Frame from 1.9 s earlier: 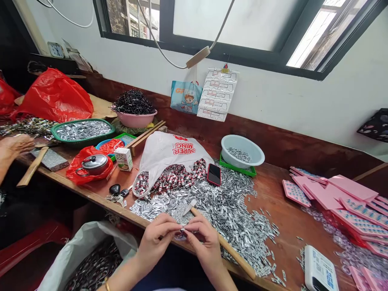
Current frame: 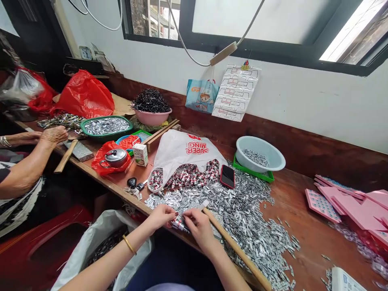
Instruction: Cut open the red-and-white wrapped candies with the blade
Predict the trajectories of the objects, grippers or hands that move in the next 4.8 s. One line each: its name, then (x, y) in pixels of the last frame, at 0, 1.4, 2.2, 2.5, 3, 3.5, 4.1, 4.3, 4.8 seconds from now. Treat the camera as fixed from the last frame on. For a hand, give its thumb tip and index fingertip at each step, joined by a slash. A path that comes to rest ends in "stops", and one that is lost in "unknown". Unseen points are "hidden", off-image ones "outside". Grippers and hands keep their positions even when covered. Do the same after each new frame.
wooden-handled hammer: (233, 245) (233, 245) (233, 245) (233, 245) (233, 245) (231, 242) (221, 244) (216, 245) (216, 249)
left hand: (180, 216)/(177, 219) (179, 216)/(174, 219) (181, 216)/(176, 219) (179, 216)/(180, 220) (178, 224)/(182, 229) (177, 217)/(174, 222) (179, 218)/(176, 218) stops
right hand: (186, 217)/(182, 218) (185, 221)/(177, 227) (190, 223)/(185, 218) (184, 224)/(182, 221) (187, 229)/(185, 228) (213, 228)/(216, 219) (222, 248)/(210, 231) (219, 251)/(206, 231) (217, 250)/(204, 232)

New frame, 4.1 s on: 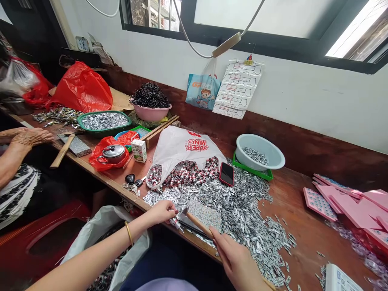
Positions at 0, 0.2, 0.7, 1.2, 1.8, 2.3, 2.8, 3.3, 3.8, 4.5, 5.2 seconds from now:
wooden-handled hammer: (219, 242) (214, 242) (215, 248) (213, 245) (231, 233) (240, 237) stops
red-and-white wrapped piece: hidden hidden hidden hidden hidden hidden hidden (178, 173) (187, 176) (192, 211) (193, 220)
left hand: (178, 214)/(175, 215) (177, 215)/(175, 215) (176, 214)/(177, 215) (176, 215)/(178, 216) (168, 218)/(173, 217) (157, 214)/(155, 221) (183, 176)/(183, 173) (176, 176)/(181, 174) (183, 185)/(188, 181) (190, 211)/(195, 211) (190, 219)/(196, 220)
right hand: (220, 245)/(209, 229) (217, 248)/(204, 228) (215, 247)/(203, 229) (213, 245)/(202, 226) (233, 231)/(228, 221) (232, 208)/(230, 208) (239, 212)/(233, 209) (240, 212)/(234, 210) (237, 212)/(232, 208) (199, 217)/(190, 215) (202, 219)/(195, 222)

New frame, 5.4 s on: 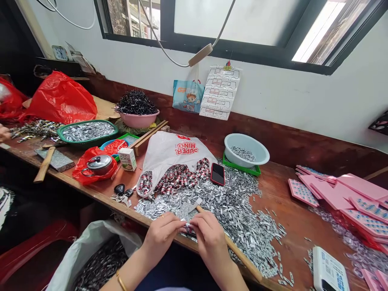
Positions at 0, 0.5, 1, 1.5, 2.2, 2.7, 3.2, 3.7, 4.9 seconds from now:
red-and-white wrapped piece: (187, 226) (186, 228) (187, 226) (190, 231) (177, 229) (173, 226) (169, 228) stops
left hand: (182, 226)/(188, 225) (182, 225)/(188, 226) (183, 223)/(187, 226) (186, 226)/(192, 230) (177, 221)/(176, 223) (171, 220)/(169, 225) (172, 222)/(169, 224) (173, 222)/(170, 225) (170, 221)/(165, 225)
right hand: (196, 224)/(189, 228) (193, 228)/(187, 228) (193, 228)/(187, 222) (196, 230)/(190, 229) (224, 203)/(220, 203) (225, 205)/(223, 205) (229, 205)/(229, 202) (200, 214)/(195, 214) (177, 219)/(168, 216)

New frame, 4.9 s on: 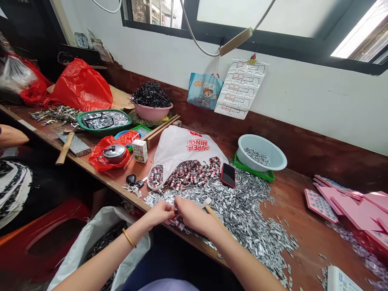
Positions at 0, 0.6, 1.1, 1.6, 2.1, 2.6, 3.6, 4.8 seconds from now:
wooden-handled hammer: (218, 221) (228, 233) (216, 244) (217, 244) (220, 243) (235, 241) stops
red-and-white wrapped piece: (177, 221) (178, 222) (178, 221) (178, 225) (179, 220) (193, 215) (191, 217) (196, 220)
left hand: (179, 215)/(174, 218) (178, 216)/(176, 219) (177, 217)/(175, 220) (177, 218)/(177, 222) (178, 216)/(181, 214) (188, 217)/(191, 218) (187, 218)/(192, 218) (191, 219)/(196, 222)
right hand: (185, 215)/(177, 210) (230, 237)/(225, 228) (219, 249)/(203, 226) (216, 248)/(202, 226) (219, 245)/(206, 223) (233, 211)/(233, 215) (195, 217)/(190, 220) (202, 223)/(197, 217)

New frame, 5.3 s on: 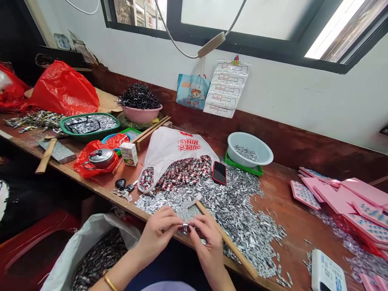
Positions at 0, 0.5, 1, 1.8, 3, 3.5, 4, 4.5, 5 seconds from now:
wooden-handled hammer: (226, 238) (226, 238) (226, 238) (226, 238) (218, 232) (205, 242) (204, 243) (205, 245) (223, 234)
red-and-white wrapped piece: (185, 228) (179, 227) (171, 224) (170, 226) (170, 225) (171, 225) (169, 226) (169, 226) (179, 215)
left hand: (183, 223)/(187, 227) (178, 219)/(176, 222) (173, 215)/(168, 219) (171, 218)/(169, 221) (169, 218)/(167, 221) (168, 218)/(167, 222) (167, 219)/(167, 225) (168, 218)/(169, 221) (174, 218)/(182, 213)
right hand: (191, 228)/(185, 226) (222, 206)/(221, 208) (218, 201)/(219, 205) (173, 216)/(171, 220) (218, 227)/(214, 219) (207, 247)/(195, 228) (206, 248)/(193, 228) (204, 243)/(193, 224) (227, 215)/(223, 211)

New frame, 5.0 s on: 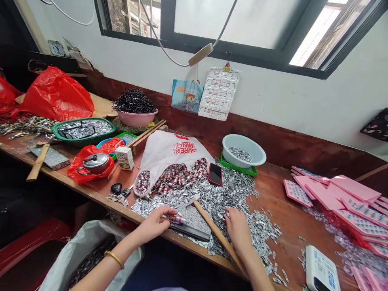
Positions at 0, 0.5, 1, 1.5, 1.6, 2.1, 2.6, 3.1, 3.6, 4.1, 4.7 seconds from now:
red-and-white wrapped piece: (176, 218) (178, 223) (178, 224) (181, 224) (182, 223) (183, 231) (170, 224) (165, 229) stops
small silver metal clip: hidden hidden hidden hidden hidden hidden hidden (210, 211) (194, 215) (167, 219) hidden
left hand: (170, 222)/(178, 216) (174, 220)/(181, 219) (176, 221)/(179, 221) (179, 221)/(182, 223) (179, 221)/(183, 224) (179, 229)/(186, 231) (169, 218)/(168, 219) (168, 219)/(164, 222) stops
right hand: (223, 217)/(219, 213) (213, 212)/(209, 215) (189, 224)/(182, 227) (184, 223)/(183, 222) (186, 223)/(183, 219) (185, 232)/(183, 233) (217, 208)/(218, 210) (211, 207)/(209, 210) (193, 213)/(193, 217) (170, 218)/(168, 222) (173, 222)/(167, 227)

